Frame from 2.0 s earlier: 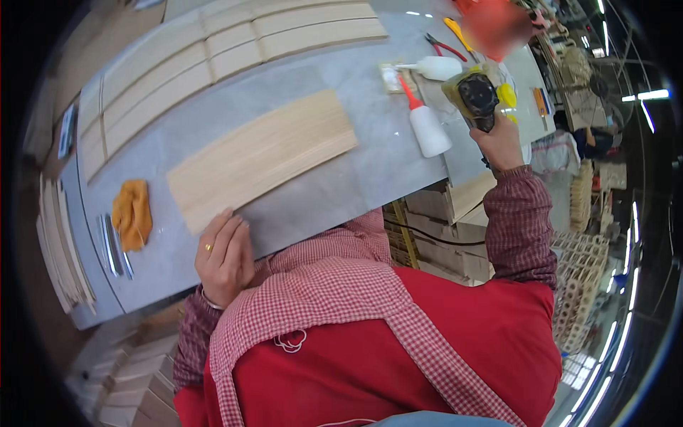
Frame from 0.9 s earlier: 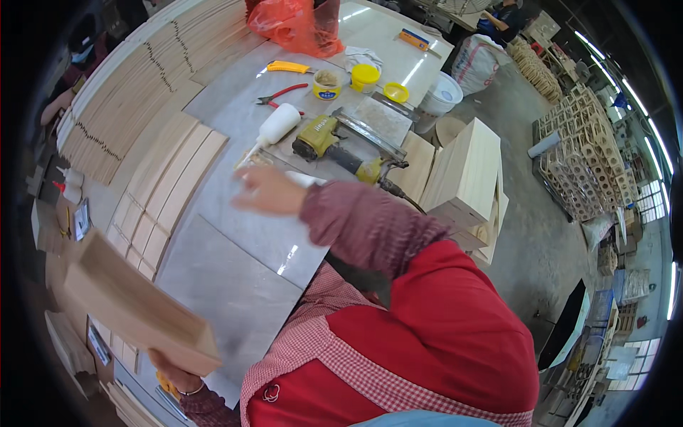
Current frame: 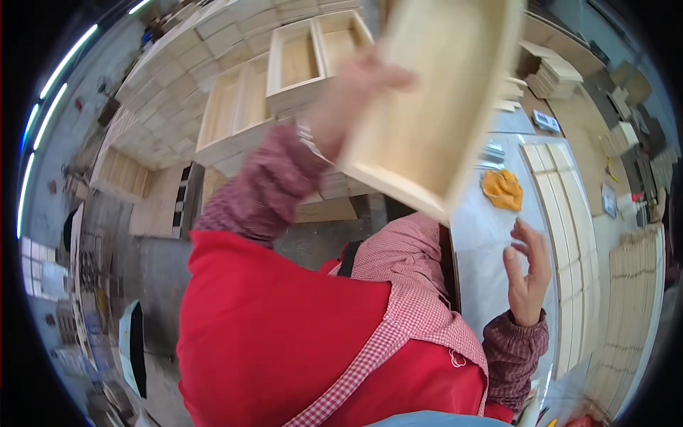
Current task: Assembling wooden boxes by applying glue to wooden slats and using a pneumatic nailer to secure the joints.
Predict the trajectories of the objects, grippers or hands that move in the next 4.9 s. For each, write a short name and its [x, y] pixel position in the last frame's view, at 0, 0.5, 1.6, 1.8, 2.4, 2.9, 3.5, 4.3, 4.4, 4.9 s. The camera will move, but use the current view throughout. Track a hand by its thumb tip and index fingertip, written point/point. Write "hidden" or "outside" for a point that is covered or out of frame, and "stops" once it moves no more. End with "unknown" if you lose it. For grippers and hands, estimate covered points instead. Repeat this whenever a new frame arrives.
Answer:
wooden box with bottom panel: [438, 96] [232, 79] [244, 73] [269, 59] hidden hidden hidden hidden hidden hidden
left hand: [404, 77]/[411, 67] [209, 87]/[216, 88] [222, 78]/[216, 82] [217, 28]/[231, 12] [570, 272]/[572, 292] [578, 286]/[572, 311] [571, 250]/[575, 282] [566, 244]/[571, 275] [565, 246]/[570, 276] [561, 248]/[567, 275]
right hand: [511, 251]/[522, 220] [501, 278]/[503, 266] [479, 291]/[483, 281] [481, 277]/[485, 266] [540, 315]/[549, 314] [539, 341]/[547, 341] [540, 321]/[548, 317] [534, 321]/[542, 314] [532, 319]/[540, 313] [533, 324]/[540, 320]

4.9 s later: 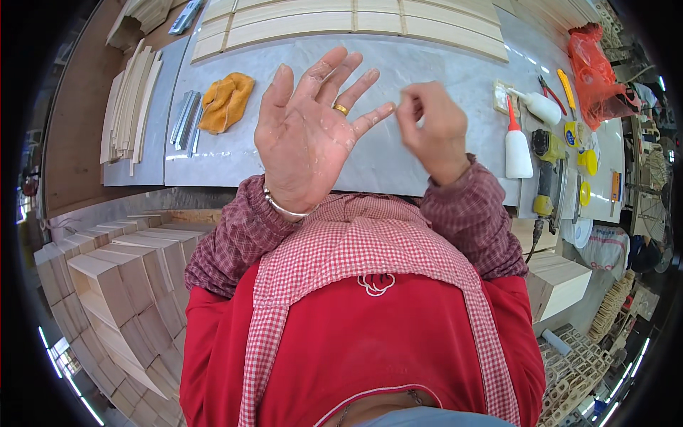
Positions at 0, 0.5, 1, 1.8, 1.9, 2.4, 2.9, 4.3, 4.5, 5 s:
left hand: [276, 70]/[342, 47] [283, 72]/[347, 48] [301, 81]/[357, 53] unknown
right hand: [412, 104]/[408, 96] [403, 121]/[394, 114] [409, 117]/[403, 110] [396, 120]/[398, 116] [397, 119]/[397, 118] [398, 127]/[398, 118] [381, 131]/[377, 122] [375, 123]/[371, 126] [376, 124]/[373, 126] [379, 127]/[378, 120]

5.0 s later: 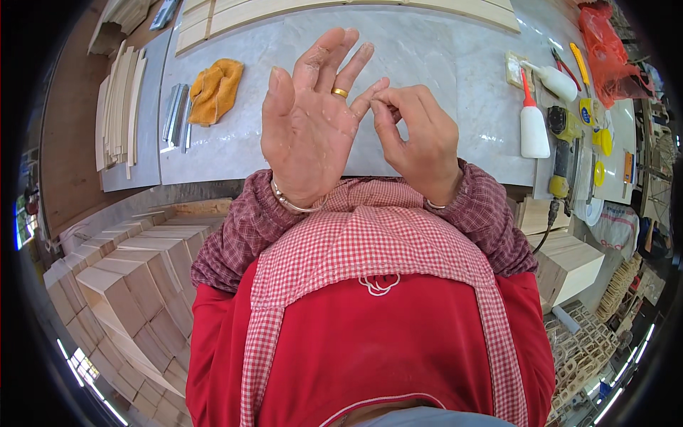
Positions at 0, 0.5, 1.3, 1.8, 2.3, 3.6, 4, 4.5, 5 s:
left hand: [258, 73]/[335, 27] [255, 70]/[336, 27] [257, 64]/[341, 39] [253, 61]/[335, 34] [257, 65]/[338, 38] [286, 96]/[334, 35] [263, 94]/[325, 38] [162, 94]/[207, 35] outside
right hand: [383, 107]/[381, 99] [397, 105]/[391, 95] [395, 115]/[383, 110] [391, 125]/[381, 115] [371, 128]/[364, 120] [351, 136]/[346, 140] [350, 141]/[342, 143] [301, 212]/[284, 201] [425, 71]/[414, 69]

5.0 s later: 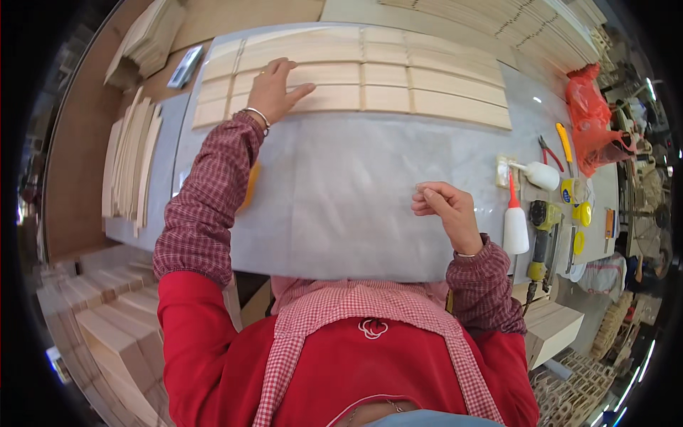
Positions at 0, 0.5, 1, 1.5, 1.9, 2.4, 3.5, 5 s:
grooved wooden slat (box frame): [350, 45] [364, 42] [393, 67] [431, 181] [411, 199] [377, 190] [379, 199] [411, 218]
left hand: [309, 84]/[293, 65] [321, 56]/[312, 45] [278, 71]/[285, 72] [248, 114]/[261, 112] [241, 113]/[251, 109] [221, 143]/[225, 133] [270, 190]/[263, 156] [306, 215]/[305, 176]
right hand: [427, 191]/[418, 186] [461, 83]/[452, 86] [467, 90]/[460, 89] [489, 209]/[483, 199] [454, 221]/[451, 216] [435, 199]/[456, 173] [392, 208]/[402, 179] [359, 224]/[364, 192]

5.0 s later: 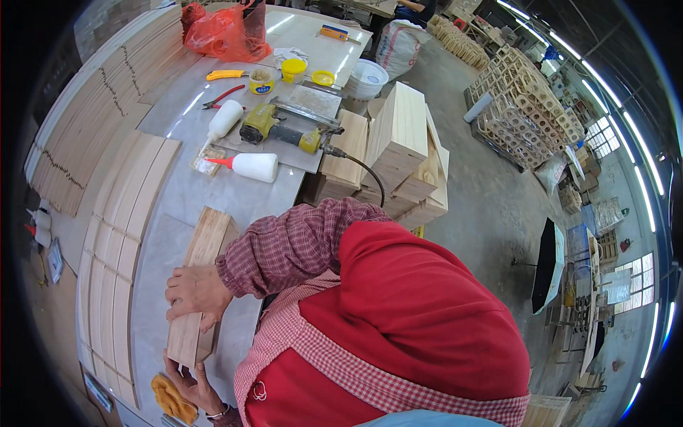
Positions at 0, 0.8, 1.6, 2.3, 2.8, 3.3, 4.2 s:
yellow pneumatic nail gun: [281, 130] [281, 130] [281, 130] [281, 130] [281, 130] [278, 129] [205, 175]
grooved wooden slat (box frame): [200, 286] [191, 317] [190, 319] [191, 316] [202, 295] stops
left hand: [195, 363]/[168, 353] [205, 352]/[168, 345] [204, 349]/[169, 344] [208, 346]/[169, 339] [210, 354]/[173, 342] [206, 359]/[172, 346] [210, 350]/[172, 339]
right hand: [203, 327]/[176, 317] [213, 310]/[175, 305] [214, 307]/[176, 302] [214, 306]/[176, 301] [204, 232]/[182, 210] [288, 147]/[289, 126] [236, 195]/[230, 177]

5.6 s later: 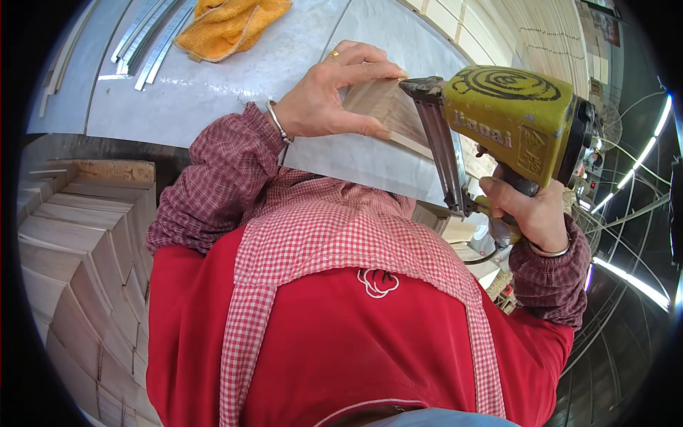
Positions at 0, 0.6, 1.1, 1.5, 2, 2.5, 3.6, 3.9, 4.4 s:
yellow pneumatic nail gun: [504, 144] [497, 169] [497, 173] [517, 196] [514, 189] [488, 167] [498, 182] stops
grooved wooden slat (box frame): hidden [407, 104] [408, 104] [422, 119] [394, 109] [346, 80] [402, 97] stops
right hand: [486, 189]/[492, 187] [474, 224]/[481, 185] [476, 222]/[481, 192] [494, 216]/[496, 205] [505, 198]/[509, 192] [477, 174]/[495, 177] [439, 199]/[450, 166] [437, 207]/[434, 174] unknown

